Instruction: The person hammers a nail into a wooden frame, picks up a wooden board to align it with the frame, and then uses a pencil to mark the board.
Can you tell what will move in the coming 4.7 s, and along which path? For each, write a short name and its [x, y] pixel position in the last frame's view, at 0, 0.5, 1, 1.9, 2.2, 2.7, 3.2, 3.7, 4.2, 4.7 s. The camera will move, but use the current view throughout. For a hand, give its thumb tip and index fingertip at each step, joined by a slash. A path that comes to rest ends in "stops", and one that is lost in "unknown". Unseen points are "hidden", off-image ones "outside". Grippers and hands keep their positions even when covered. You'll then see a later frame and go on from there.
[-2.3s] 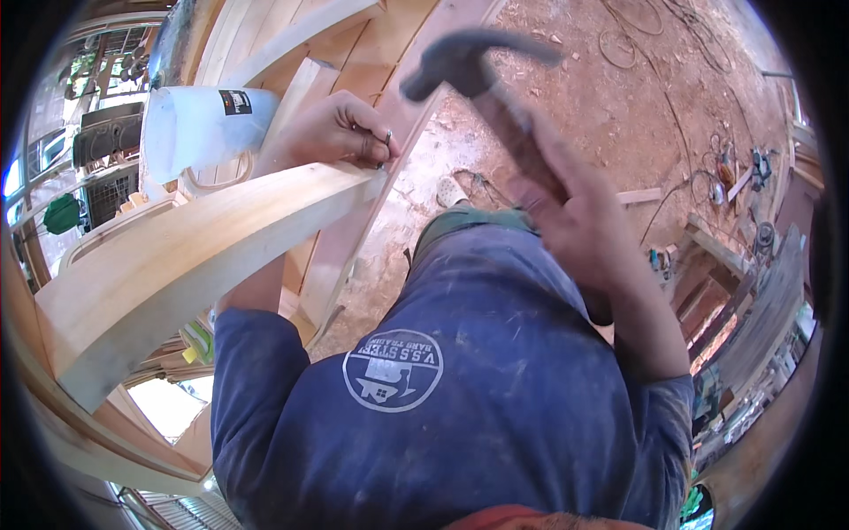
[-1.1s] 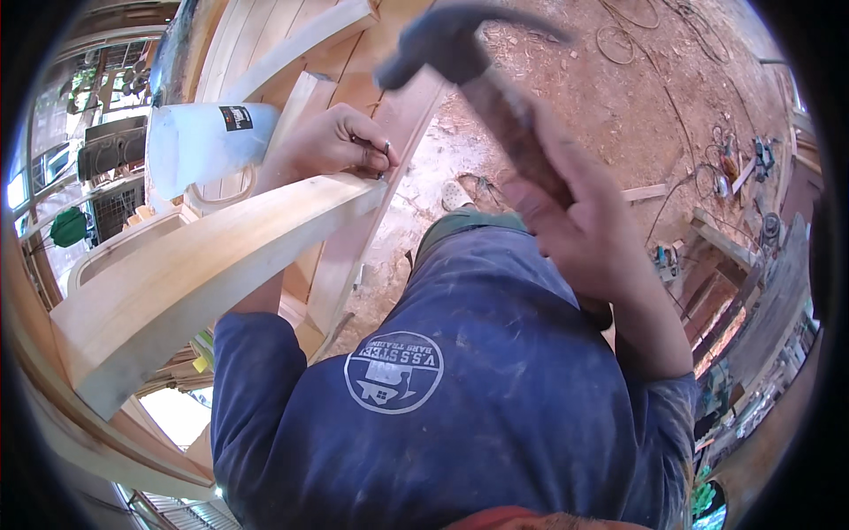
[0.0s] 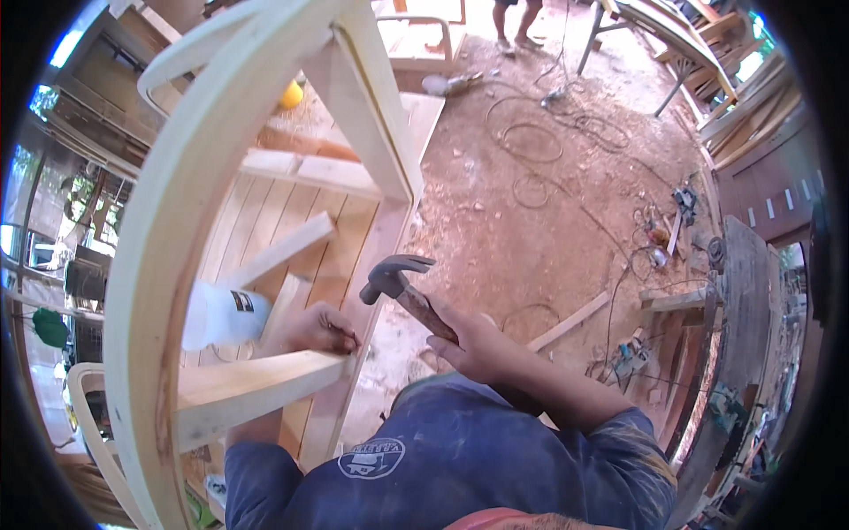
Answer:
claw hammer with wooden handle: [424, 313] [419, 330] [426, 330] [479, 310] [471, 304] [447, 320] [433, 319] [415, 300] [399, 310] [402, 323]
large steel nail: [356, 347] [359, 338] [360, 341] [346, 304] [316, 313] [334, 321] [341, 324] [342, 329] stops
left hand: [351, 349]/[355, 345] [359, 344]/[364, 342] [358, 348]/[362, 344] [346, 320]/[352, 311] [318, 322]/[326, 304] [336, 333]/[342, 331] [337, 336]/[344, 333] [339, 341]/[344, 341] stops
right hand: [433, 342]/[429, 293] [427, 356]/[422, 307] [435, 352]/[429, 306] [477, 334]/[475, 292] [472, 331]/[467, 291] [453, 342]/[444, 302] [436, 347]/[432, 302] [415, 330]/[410, 275] [412, 324]/[401, 281] [415, 345]/[407, 301]

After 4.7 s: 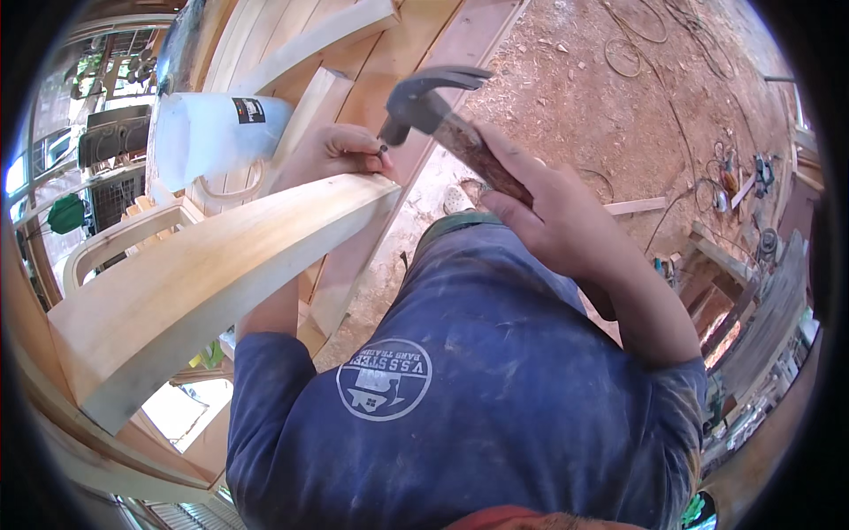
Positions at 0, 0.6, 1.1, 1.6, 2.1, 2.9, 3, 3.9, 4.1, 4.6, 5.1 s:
claw hammer with wooden handle: [480, 156] [537, 120] [485, 142] [506, 117] [480, 162] [527, 157] [528, 158] [510, 174] [628, 132] [639, 127] [555, 150]
large steel nail: [382, 154] [377, 140] [380, 145] [378, 143] [379, 158] [400, 149] [400, 151] [403, 158] [402, 160] [396, 138] [401, 153]
left hand: [377, 165]/[383, 167] [379, 157]/[381, 158] [380, 162]/[380, 165] [380, 159]/[381, 162] [377, 163]/[380, 165] [397, 171]/[404, 165] [397, 172]/[403, 167] [393, 178]/[396, 174] [393, 180]/[397, 175] [395, 156]/[398, 152] [402, 173]/[400, 167]
right hand: [494, 194]/[493, 125] [524, 153]/[535, 75] [498, 173]/[498, 95] [506, 153]/[513, 62] [493, 203]/[483, 136] [520, 193]/[530, 117] [522, 197]/[532, 119] [524, 224]/[523, 155] [584, 171]/[607, 84] [599, 163]/[629, 82] [545, 189]/[563, 109]

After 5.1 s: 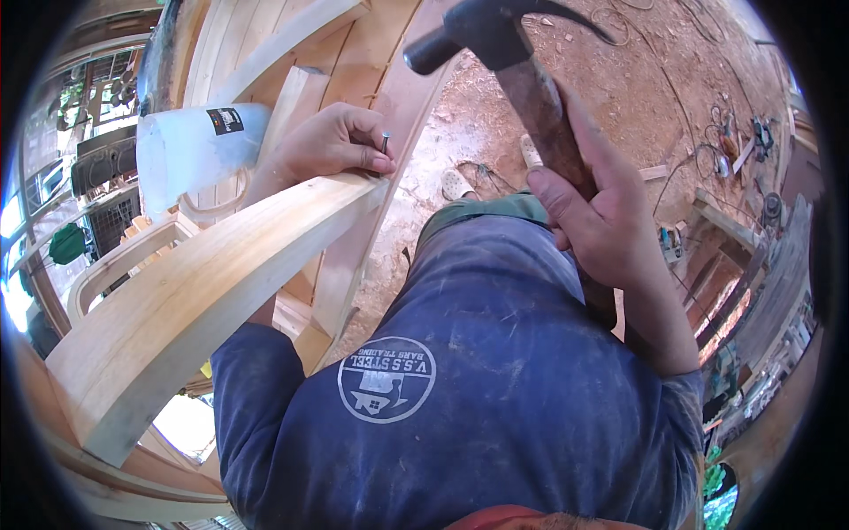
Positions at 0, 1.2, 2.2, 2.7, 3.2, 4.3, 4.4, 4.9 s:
claw hammer with wooden handle: [547, 126] [512, 142] [499, 94] [534, 63] [550, 63] [461, 129] [464, 111] [493, 116]
large steel nail: [385, 144] [370, 139] [361, 134] [362, 136] [361, 138] [358, 139] [360, 139] hidden
left hand: [388, 165]/[385, 159] [374, 148]/[370, 143] [364, 154]/[361, 149] [367, 158]/[363, 151] [364, 156]/[361, 152] [365, 158]/[363, 152] [364, 158]/[362, 152] [331, 155]/[335, 167]
right hand: [538, 169]/[551, 81] [518, 191]/[517, 121] [493, 140]/[495, 31] [522, 109]/[514, 13] [508, 113]/[520, 10] [482, 169]/[458, 93] [474, 159]/[459, 71] [496, 150]/[483, 98]

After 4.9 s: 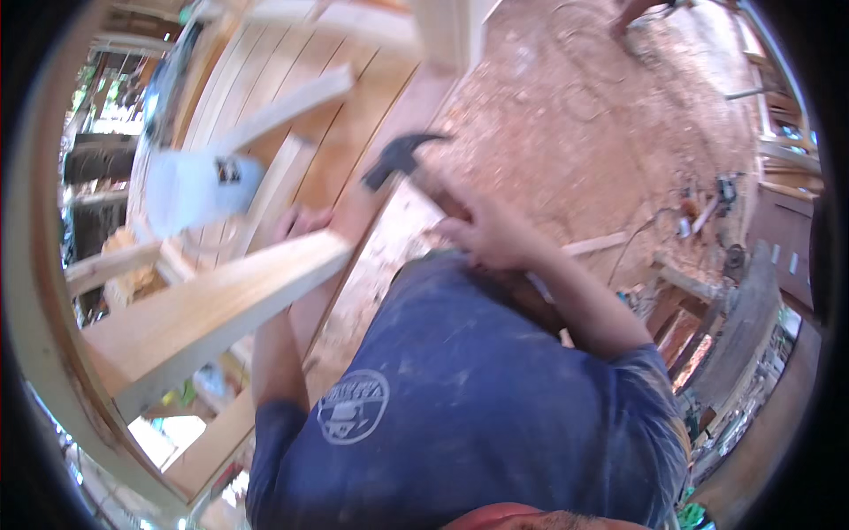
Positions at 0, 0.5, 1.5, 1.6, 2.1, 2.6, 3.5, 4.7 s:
claw hammer with wooden handle: [444, 199] [444, 171] [455, 152] [458, 154] [444, 167] [430, 164] [432, 158] [439, 136]
large steel nail: hidden hidden [281, 257] [267, 268] hidden hidden hidden hidden
left hand: [309, 217]/[312, 227] [317, 249]/[307, 244] [286, 257]/[279, 243] [260, 268]/[260, 252] [189, 239]/[184, 228] [185, 233]/[179, 227] [193, 254]/[188, 252] [494, 318]/[494, 305]
right hand: [443, 228]/[438, 182] [449, 192]/[439, 162] [458, 178]/[440, 142] [457, 178]/[442, 141] [437, 189]/[428, 145] [440, 183]/[422, 141] [444, 176]/[420, 146] [444, 155]/[429, 126]

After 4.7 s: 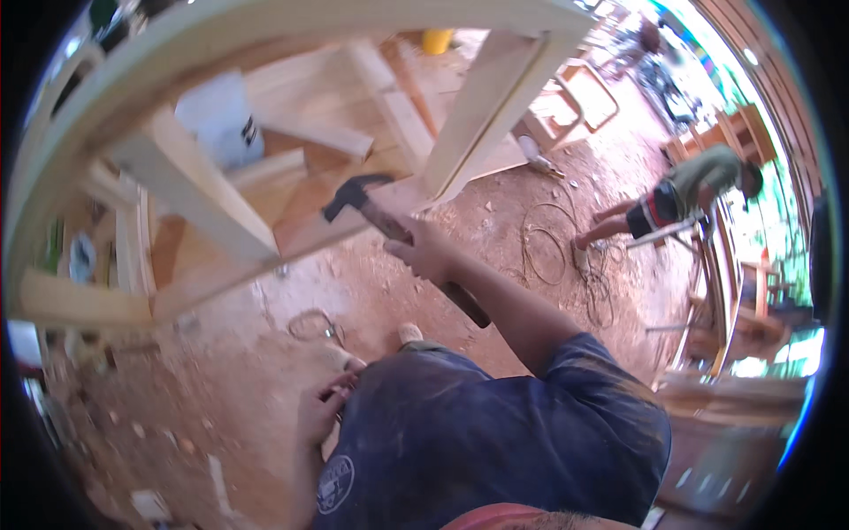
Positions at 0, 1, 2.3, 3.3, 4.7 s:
claw hammer with wooden handle: [395, 232] [373, 264] [218, 257] [260, 255] [218, 265]
left hand: [346, 390]/[351, 381] [248, 253]/[252, 250] [260, 244]/[262, 240] [210, 279]/[200, 282] [293, 335]/[293, 328]
right hand: [390, 245]/[393, 222] [393, 305]/[365, 241] [244, 259]/[202, 248] [288, 273]/[254, 247] [250, 281]/[194, 254]

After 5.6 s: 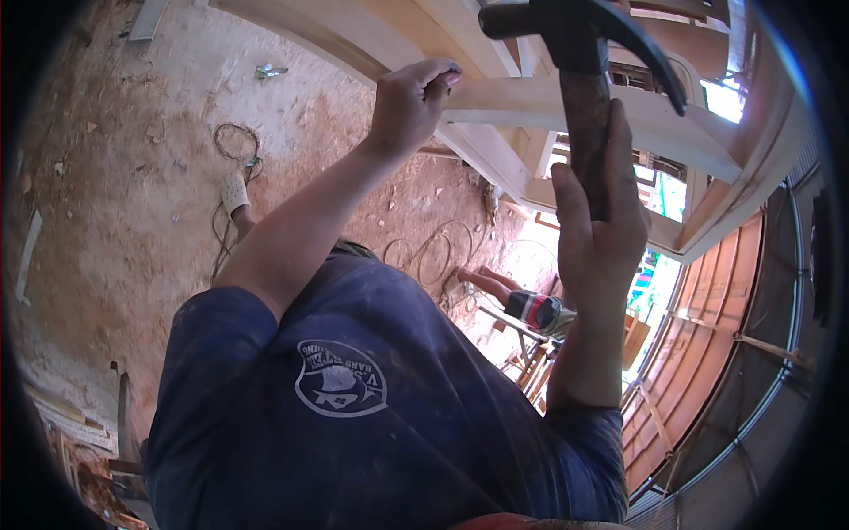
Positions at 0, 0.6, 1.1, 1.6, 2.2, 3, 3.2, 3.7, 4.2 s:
claw hammer with wooden handle: [588, 132] [713, 75] [620, 85] [530, 105] [690, 97] [625, 55] [538, 101] [531, 111] [475, 240]
large steel nail: [448, 77] [452, 74] [453, 75] [454, 85] [453, 76] [447, 73] [455, 86] [442, 73] [442, 107]
left hand: [451, 73]/[455, 68] [452, 74]/[456, 71] [453, 74]/[456, 70] [454, 83]/[460, 81] [450, 78]/[454, 74] [447, 79]/[452, 75] [453, 87]/[456, 83] [445, 75]/[445, 74] [453, 112]/[445, 102]
right hand: [561, 170]/[610, 103] [638, 105]/[715, 60] [574, 120]/[625, 59] [547, 154]/[548, 82] [624, 130]/[697, 76] [596, 101]/[641, 28] [541, 150]/[532, 75] [531, 156]/[537, 82] [463, 251]/[467, 238]

